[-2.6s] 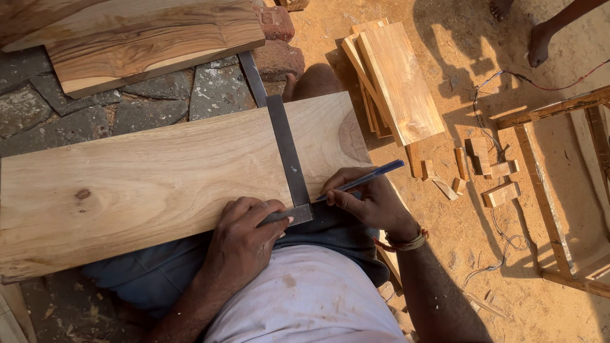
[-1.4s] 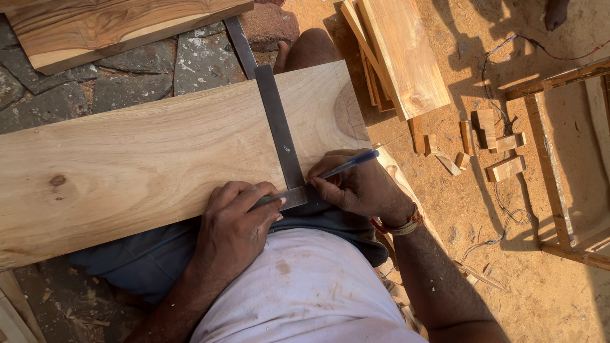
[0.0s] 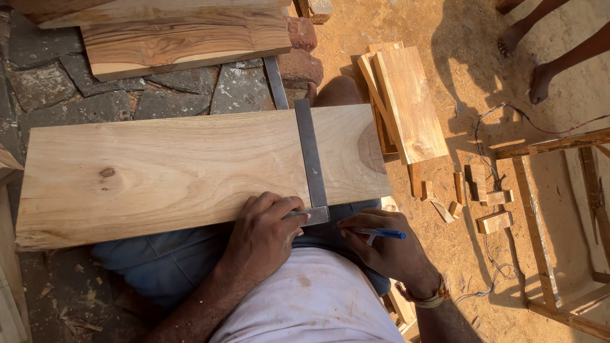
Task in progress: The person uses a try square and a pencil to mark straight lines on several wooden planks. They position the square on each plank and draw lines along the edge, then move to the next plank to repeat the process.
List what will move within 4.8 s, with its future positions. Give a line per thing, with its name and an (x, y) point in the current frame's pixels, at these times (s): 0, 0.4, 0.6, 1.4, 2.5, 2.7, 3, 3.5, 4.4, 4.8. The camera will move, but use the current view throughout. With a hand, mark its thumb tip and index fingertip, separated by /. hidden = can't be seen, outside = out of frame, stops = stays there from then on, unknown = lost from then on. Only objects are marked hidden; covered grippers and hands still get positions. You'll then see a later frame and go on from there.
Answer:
metal try square: (313, 170) (307, 178) (242, 192) (166, 203) (149, 208) (160, 198) (163, 196) (150, 177) (172, 199) (171, 192)
blue pen: (374, 232) (370, 245) (334, 231) (298, 215) (280, 217) (269, 204) (200, 193) (141, 191) (131, 118) (129, 74)
left hand: (299, 231)/(304, 218) (299, 240)/(292, 209) (268, 255)/(267, 211) (231, 266)/(225, 262) (231, 259)/(229, 256) (238, 246)/(239, 251) (242, 246)/(239, 257) (240, 244)/(239, 248) (239, 240)/(239, 251) (244, 237)/(240, 248)
right hand: (344, 231)/(342, 223) (332, 254)/(333, 225) (318, 245)/(300, 226) (274, 227)/(275, 219) (269, 229)/(257, 223) (257, 210)/(241, 213) (172, 195)/(156, 185) (147, 225)/(155, 222) (144, 147)/(141, 151) (126, 99)/(132, 98)

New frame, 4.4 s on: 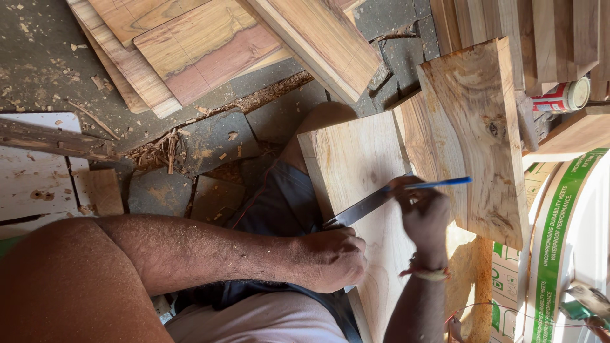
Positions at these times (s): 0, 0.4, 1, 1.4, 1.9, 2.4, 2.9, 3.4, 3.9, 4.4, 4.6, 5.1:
metal try square: (360, 209) (365, 207) (368, 209) (369, 212) (372, 211) (365, 177) (371, 183) (389, 164) (390, 160) (396, 159) stops
blue pen: (427, 185) (444, 174) (438, 228) (426, 231) (426, 248) (427, 261) (445, 222) (396, 173) (389, 171) (399, 175) (394, 175) (392, 176)
left hand: (350, 275)/(335, 275) (353, 278)/(336, 274) (346, 277)/(336, 272) (343, 283)/(338, 281) (340, 284)/(340, 280) (350, 249)/(338, 250) (351, 238)/(341, 234) (356, 247)/(346, 245) (352, 244)/(340, 241) (349, 242)/(337, 235) (348, 243)/(337, 239) (348, 244)/(342, 238)
right hand: (399, 187)/(392, 182) (421, 166)/(418, 167) (410, 206)/(401, 199) (409, 221)/(416, 209) (419, 234)/(425, 221) (424, 242)/(431, 224) (424, 207)/(409, 200) (368, 173)/(361, 172) (366, 175)/(359, 172) (376, 180)/(373, 171) (367, 179)/(364, 172) (364, 180)/(361, 173)

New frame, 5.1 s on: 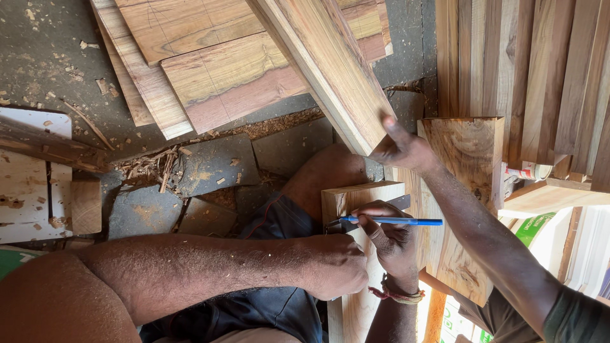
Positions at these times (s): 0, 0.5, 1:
metal try square: (395, 204) (397, 203) (361, 220)
blue pen: (389, 220) (391, 218) (447, 199)
right hand: (361, 220)/(359, 213) (366, 220)/(363, 213) (422, 196)/(418, 192)

